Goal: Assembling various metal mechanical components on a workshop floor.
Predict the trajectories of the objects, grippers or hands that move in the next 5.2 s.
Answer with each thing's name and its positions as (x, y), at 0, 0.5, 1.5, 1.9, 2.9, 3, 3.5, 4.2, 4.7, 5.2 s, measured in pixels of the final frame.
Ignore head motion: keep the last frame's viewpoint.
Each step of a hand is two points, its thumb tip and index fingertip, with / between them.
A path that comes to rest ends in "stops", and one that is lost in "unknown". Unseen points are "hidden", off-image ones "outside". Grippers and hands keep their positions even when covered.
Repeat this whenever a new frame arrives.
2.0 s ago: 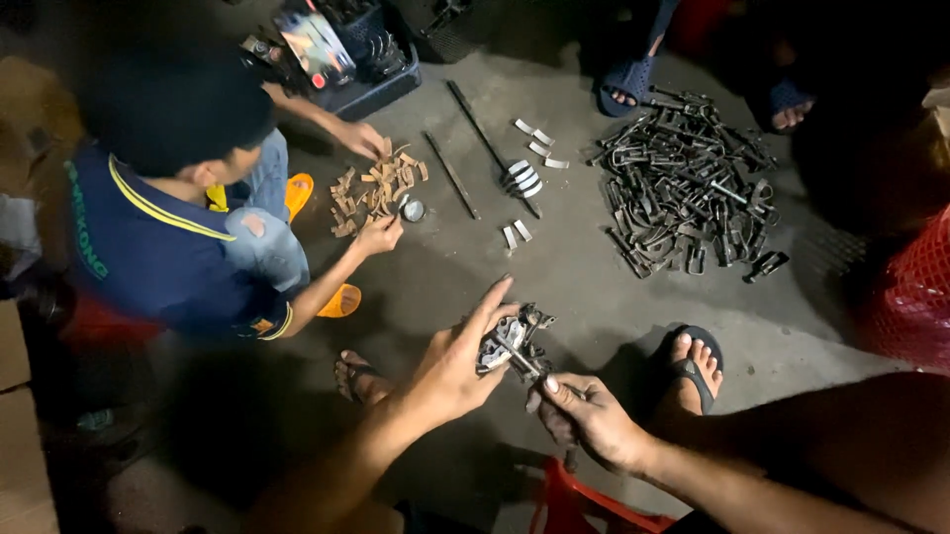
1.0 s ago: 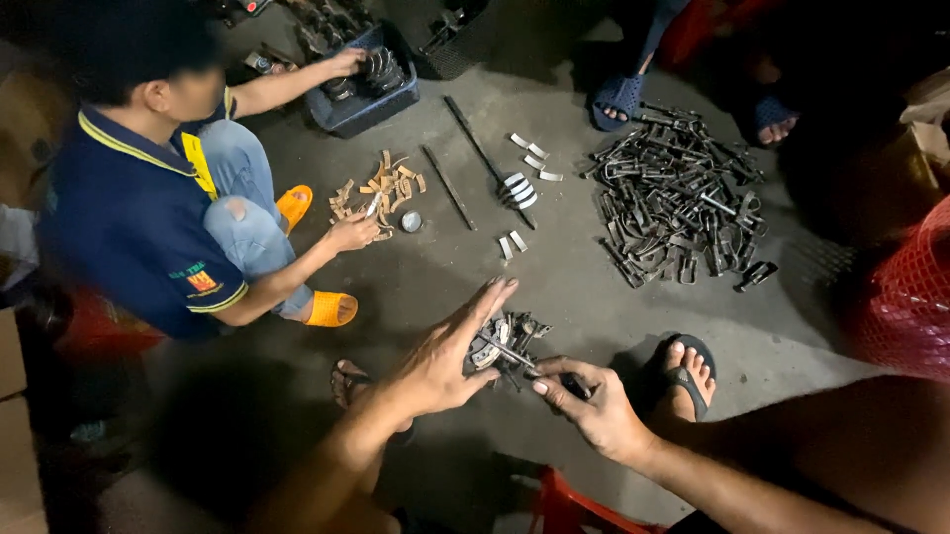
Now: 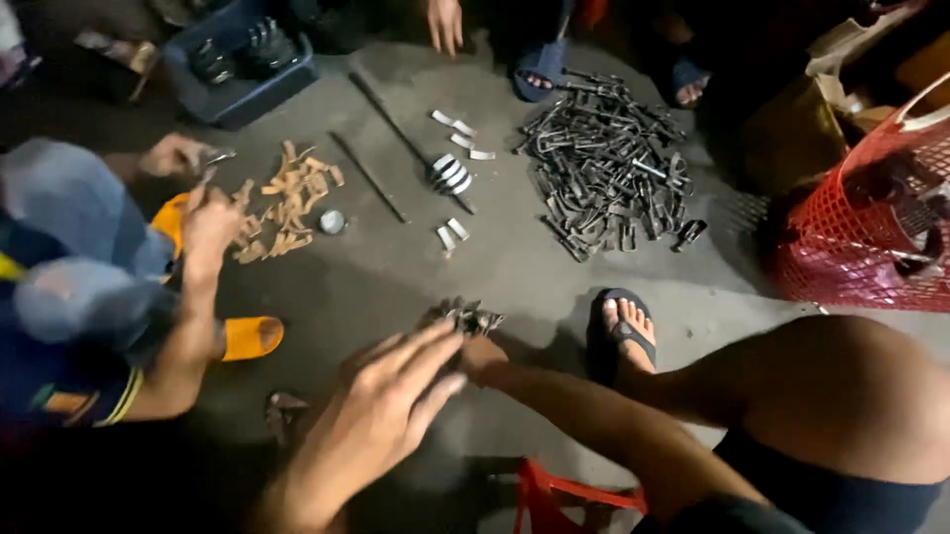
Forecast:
metal loop screw clamp: hidden hidden hidden hidden (493, 284) (491, 286) (465, 281) (479, 290) (464, 280) (462, 279)
curved silver shoe with tan lining: (457, 228) (457, 228) (457, 228) (457, 228) (457, 228) (457, 228) (457, 228) (457, 228) (457, 228) (434, 236)
long dark bolt used as a lever: hidden hidden hidden hidden (463, 184) (463, 190) (466, 224) (526, 317) (530, 311) (535, 304)
left hand: (455, 383)/(456, 337) (449, 439)/(448, 437) (533, 305)/(536, 305) (538, 289)/(542, 290) (490, 281)/(486, 271) (491, 280)/(486, 271) (441, 287)/(445, 288) (457, 290)/(457, 287) stops
right hand: (463, 355)/(467, 356) (624, 229)/(635, 231) (617, 265)/(629, 263) (639, 233)/(656, 238) (421, 203)/(428, 209) (427, 209)/(430, 211) (475, 214)/(482, 212) (507, 282)/(510, 288) (464, 251)/(472, 259) (450, 262)/(465, 257)

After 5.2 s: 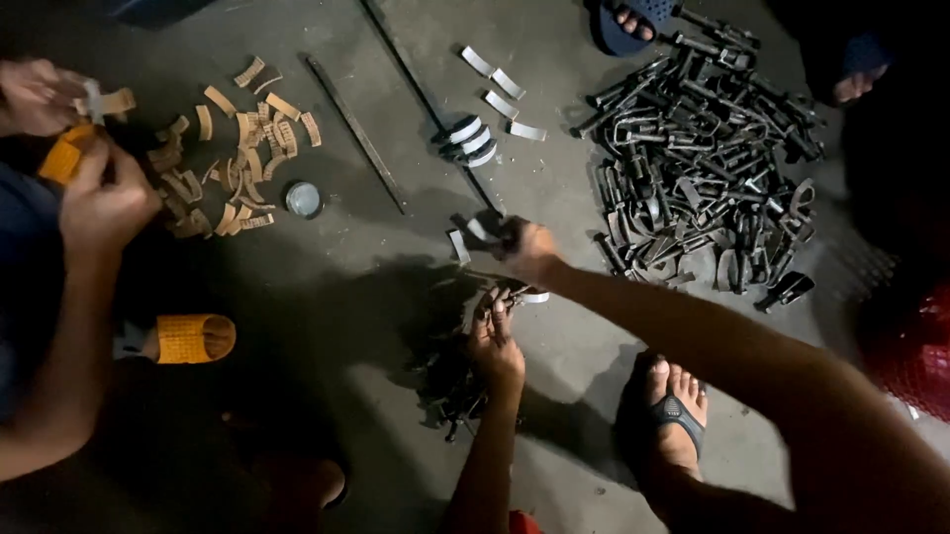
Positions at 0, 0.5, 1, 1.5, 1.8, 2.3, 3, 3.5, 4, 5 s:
curved silver shoe with tan lining: (481, 230) (534, 298) (531, 302) (527, 304) (525, 304) (524, 300) (528, 294) (531, 295) hidden hidden
long dark bolt used as a lever: (596, 344) (611, 351) (598, 345) (585, 355) (586, 355) (573, 353) hidden hidden hidden hidden
dark curved metal backing plate: hidden hidden hidden hidden hidden hidden hidden (576, 276) (532, 275) (526, 280)
left hand: (497, 302)/(499, 290) (496, 302)/(497, 290) (495, 305)/(495, 294) (493, 301)/(493, 291) (496, 301)/(494, 291) (500, 298)/(498, 288) (500, 294)/(499, 279) (505, 286)/(505, 277) (505, 285)/(505, 277) (511, 286)/(513, 270)
right hand: (491, 252)/(510, 247) (555, 315)/(566, 320) (547, 299)/(553, 309) (546, 301)/(555, 311) (547, 300)/(553, 313) (534, 289)/(544, 314) (616, 211)/(638, 229) (565, 287)/(572, 285) (550, 284)/(564, 292) (532, 291)/(541, 286)

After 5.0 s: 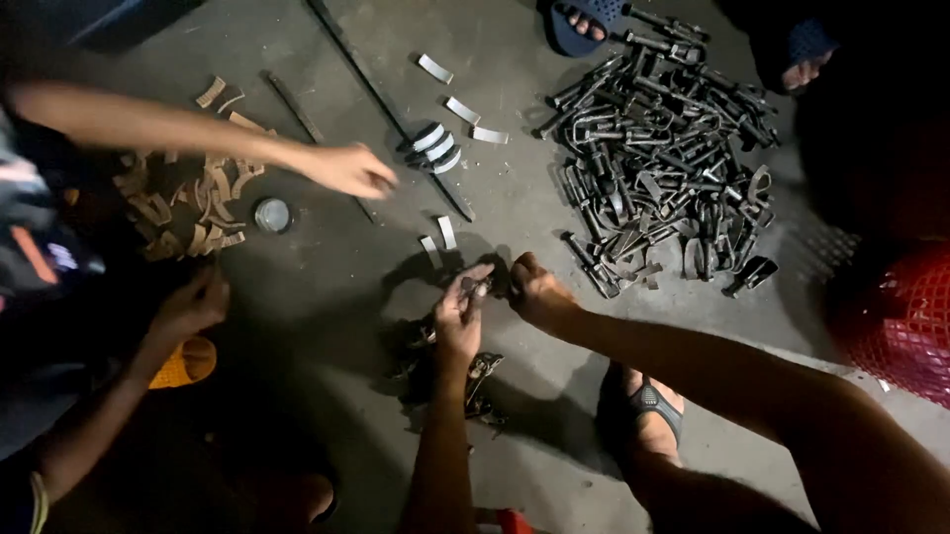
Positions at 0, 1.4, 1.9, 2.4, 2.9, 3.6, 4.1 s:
metal loop screw clamp: (484, 286) (490, 279) (497, 294) (524, 296) (569, 394) outside outside
curved silver shoe with tan lining: hidden hidden hidden hidden (549, 369) (548, 526) outside
long dark bolt used as a lever: hidden hidden hidden hidden (621, 443) outside hidden
left hand: (486, 286)/(486, 270) (494, 303)/(476, 260) (506, 295)/(461, 273) (515, 301)/(495, 293) (562, 396)/(539, 350) outside outside
right hand: (508, 291)/(516, 285) (499, 275)/(482, 265) (511, 308)/(515, 287) (555, 341)/(562, 312) (577, 405)/(580, 376) outside outside

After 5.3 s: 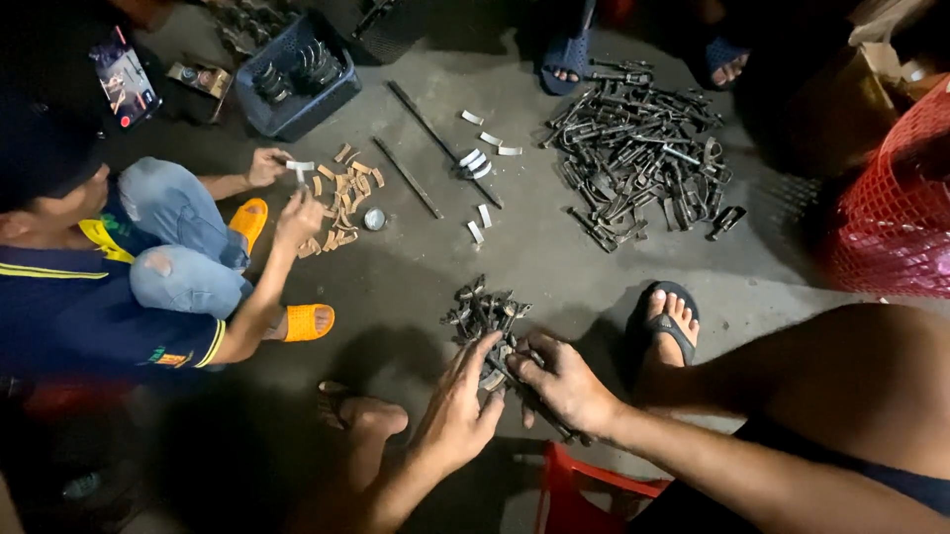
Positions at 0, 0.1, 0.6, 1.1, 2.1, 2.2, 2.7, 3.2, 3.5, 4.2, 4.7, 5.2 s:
metal loop screw clamp: (512, 377) (512, 377) (507, 375) (504, 373) (503, 373) (503, 373) (495, 375) (487, 368) (481, 360) (488, 372) stops
curved silver shoe with tan lining: (493, 380) (493, 378) (488, 379) (488, 371) (493, 367) (493, 367) (486, 369) (472, 351) (464, 349) (477, 372) stops
left hand: (496, 396)/(498, 333) (495, 395)/(498, 333) (496, 394)/(494, 333) (492, 391)/(497, 335) (477, 390)/(494, 338) (476, 390)/(494, 337) (489, 392)/(489, 332) (473, 376)/(471, 317) (466, 372)/(461, 312) (483, 386)/(480, 328) (485, 387)/(485, 323) (485, 381)/(483, 320)
right hand: (516, 363)/(514, 367) (517, 363)/(512, 367) (514, 362)/(508, 367) (514, 363)/(509, 367) (512, 363)/(505, 371) (511, 362)/(502, 367) (506, 372)/(505, 367) (519, 404)/(523, 365) (524, 391)/(521, 384) (499, 369)/(498, 362) stops

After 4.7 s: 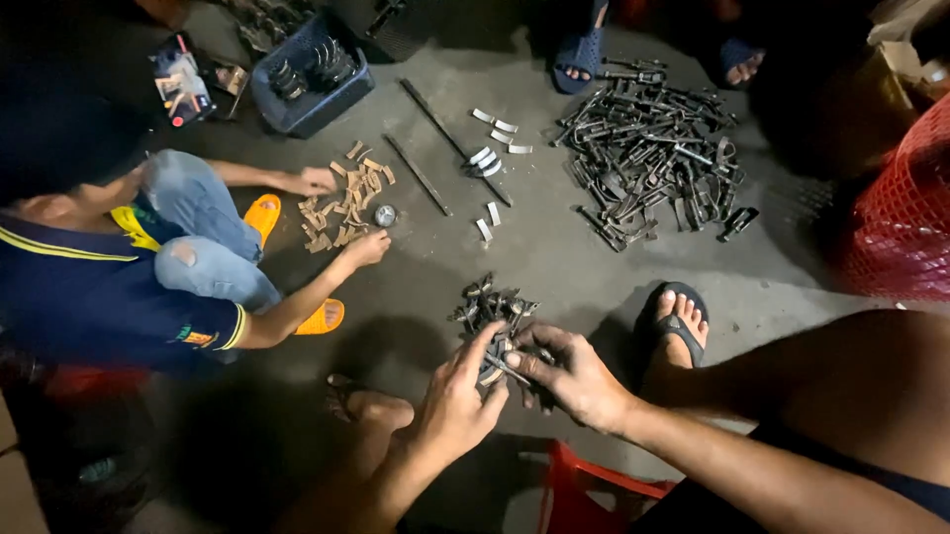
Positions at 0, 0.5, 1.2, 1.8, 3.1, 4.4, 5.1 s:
metal loop screw clamp: (506, 369) (504, 366) (497, 367) (498, 370) (487, 345) (496, 356) (502, 358)
curved silver shoe with tan lining: (491, 365) (491, 365) (491, 362) (496, 354) (473, 337) (473, 349) (468, 351)
left hand: (497, 386)/(497, 323) (497, 380)/(496, 319) (495, 381)/(494, 324) (495, 379)/(489, 326) (476, 364)/(476, 309) (490, 377)/(499, 335) (488, 374)/(495, 349)
right hand: (514, 362)/(511, 363) (514, 361)/(514, 359) (508, 375)/(515, 357) (505, 386)/(519, 360) (524, 363)/(533, 381) (520, 377)/(522, 375) (524, 368)/(546, 349)

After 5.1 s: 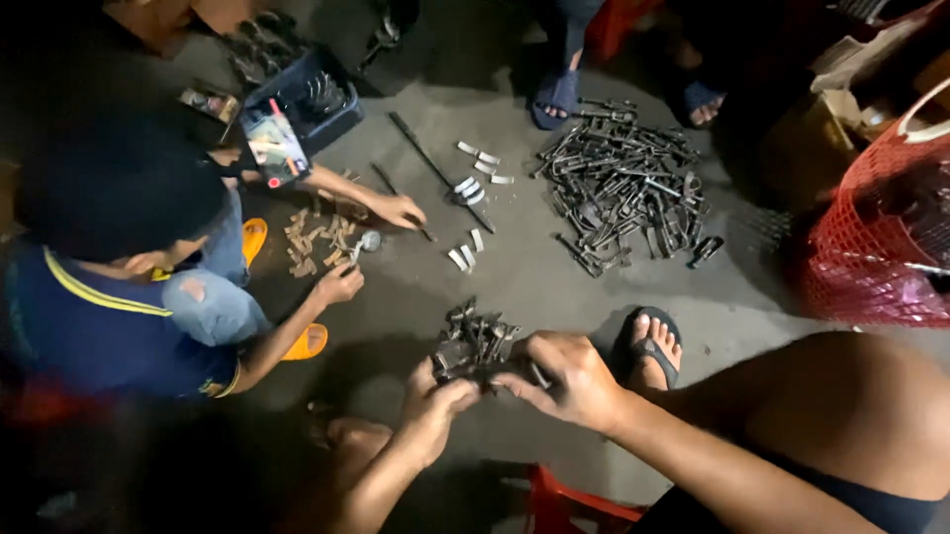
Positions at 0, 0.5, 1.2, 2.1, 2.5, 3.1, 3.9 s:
metal loop screw clamp: (481, 371) (493, 389) (479, 378) (487, 372) (491, 353) (492, 334) (474, 353)
curved silver shoe with tan lining: (448, 363) (450, 366) (452, 371) (465, 367) (472, 348) (471, 337) (453, 348)
long dark bolt used as a lever: hidden (564, 328) (534, 380) (561, 352) (558, 348) (564, 341) (548, 389)
left hand: (467, 387)/(474, 363) (484, 408)/(506, 404) (477, 393)/(478, 372) (486, 384)/(476, 353) (487, 365)/(472, 315) (474, 366)/(432, 286) (462, 377)/(418, 283)
right hand: (502, 379)/(524, 361) (502, 381)/(524, 375) (513, 352)/(526, 366) (540, 330)/(535, 355) (536, 326)/(536, 365) (546, 323)/(535, 347) (514, 379)/(511, 360)

